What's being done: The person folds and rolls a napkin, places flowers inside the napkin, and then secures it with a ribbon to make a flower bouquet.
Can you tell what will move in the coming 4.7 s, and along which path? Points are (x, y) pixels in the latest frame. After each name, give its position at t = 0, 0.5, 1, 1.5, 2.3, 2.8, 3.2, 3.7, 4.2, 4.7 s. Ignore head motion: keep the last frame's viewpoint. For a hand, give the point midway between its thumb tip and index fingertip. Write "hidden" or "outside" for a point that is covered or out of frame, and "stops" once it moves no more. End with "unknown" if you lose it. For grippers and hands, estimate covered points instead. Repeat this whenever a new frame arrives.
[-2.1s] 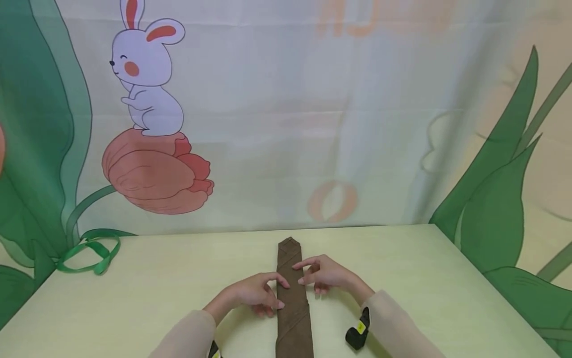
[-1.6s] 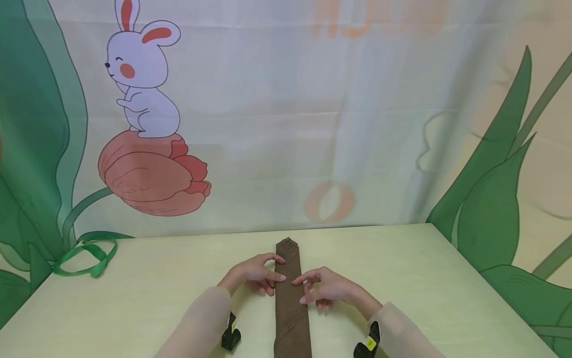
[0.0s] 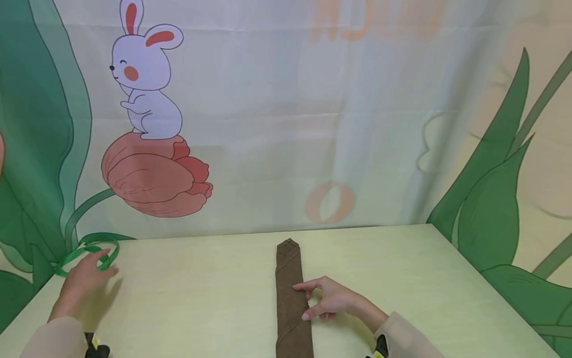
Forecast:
green ribbon: (89, 253) (88, 264) (203, 265) (251, 242) (282, 234) (283, 230) (268, 228) (255, 241) (277, 263) (281, 267)
left hand: (129, 251) (151, 267) (224, 241) (256, 232) (276, 230) (275, 229) (260, 226) (238, 238) (231, 253) (226, 264)
right hand: (297, 292) (297, 292) (296, 294) (297, 299) (297, 287) (282, 263) (285, 267) (321, 264) (341, 257) (339, 256)

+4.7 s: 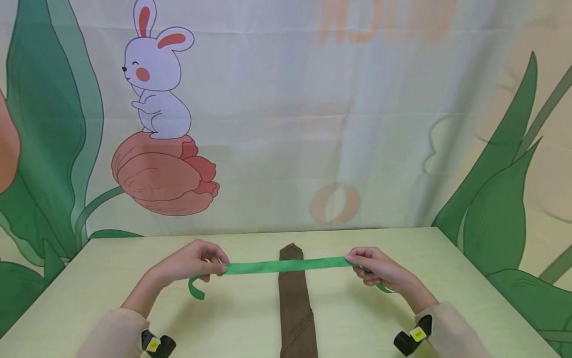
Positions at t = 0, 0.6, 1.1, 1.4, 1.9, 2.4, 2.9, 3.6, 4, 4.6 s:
green ribbon: (286, 266) (285, 253) (288, 239) (288, 238) (290, 238) (287, 245) (286, 244) (281, 245) (280, 248) (278, 249)
left hand: (232, 262) (241, 244) (248, 234) (250, 233) (253, 238) (249, 243) (246, 239) (243, 240) (252, 241) (243, 243)
right hand: (344, 256) (330, 245) (327, 233) (325, 231) (328, 237) (331, 241) (329, 239) (322, 238) (333, 241) (325, 242)

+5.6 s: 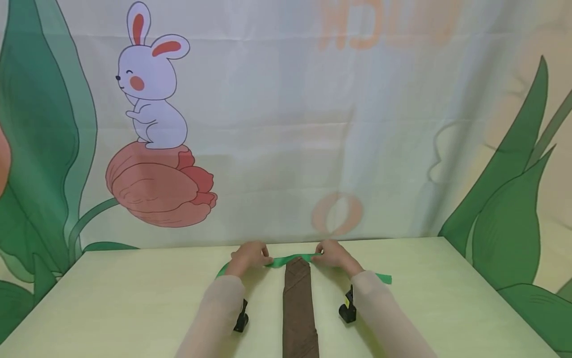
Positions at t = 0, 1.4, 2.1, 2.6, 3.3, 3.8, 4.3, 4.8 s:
green ribbon: (286, 260) (283, 265) (280, 299) (280, 314) (279, 337) (278, 335) (280, 331) (271, 332)
left hand: (270, 252) (274, 256) (248, 291) (219, 316) (177, 341) (191, 322) (218, 299) (206, 300)
right hand: (313, 253) (315, 257) (343, 294) (366, 312) (373, 306) (378, 300) (405, 280) (390, 270)

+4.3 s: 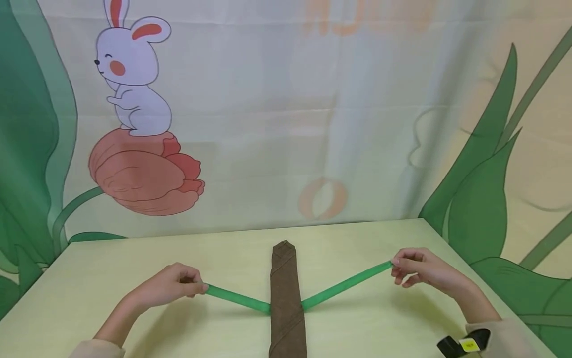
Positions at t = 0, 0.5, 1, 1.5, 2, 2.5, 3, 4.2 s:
left hand: (209, 283) (197, 283) (210, 273) (200, 276) (194, 277) (197, 276) (197, 278) (202, 276)
right hand: (385, 259) (371, 250) (384, 255) (376, 258) (371, 256) (372, 250) (363, 246) (234, 256)

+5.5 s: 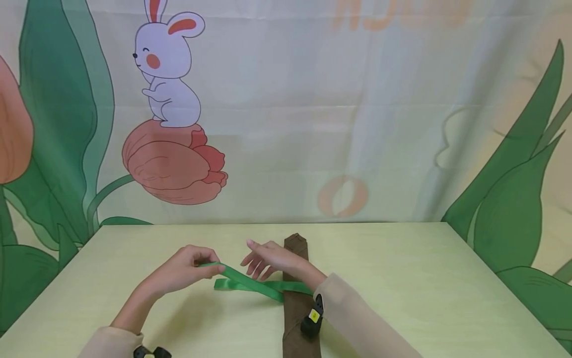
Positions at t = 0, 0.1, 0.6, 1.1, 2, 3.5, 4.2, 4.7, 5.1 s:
green ribbon: (277, 290) (277, 290) (282, 287) (293, 284) (300, 289) (298, 292) (298, 290) (298, 287) (297, 281)
left hand: (227, 265) (230, 263) (270, 241) (325, 240) (328, 255) (275, 282) (273, 274) (275, 272) (277, 269)
right hand: (249, 249) (254, 252) (310, 255) (345, 260) (360, 258) (336, 289) (337, 279) (323, 262) (309, 246)

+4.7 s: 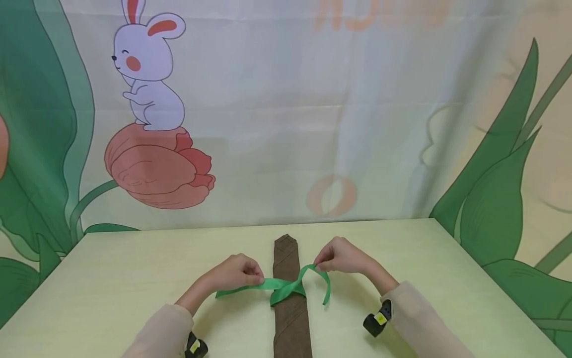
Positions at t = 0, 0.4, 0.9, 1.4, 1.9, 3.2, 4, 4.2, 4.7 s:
right hand: (313, 262) (299, 246) (287, 236) (284, 245) (286, 259) (308, 290) (300, 291) (299, 291) (312, 282)

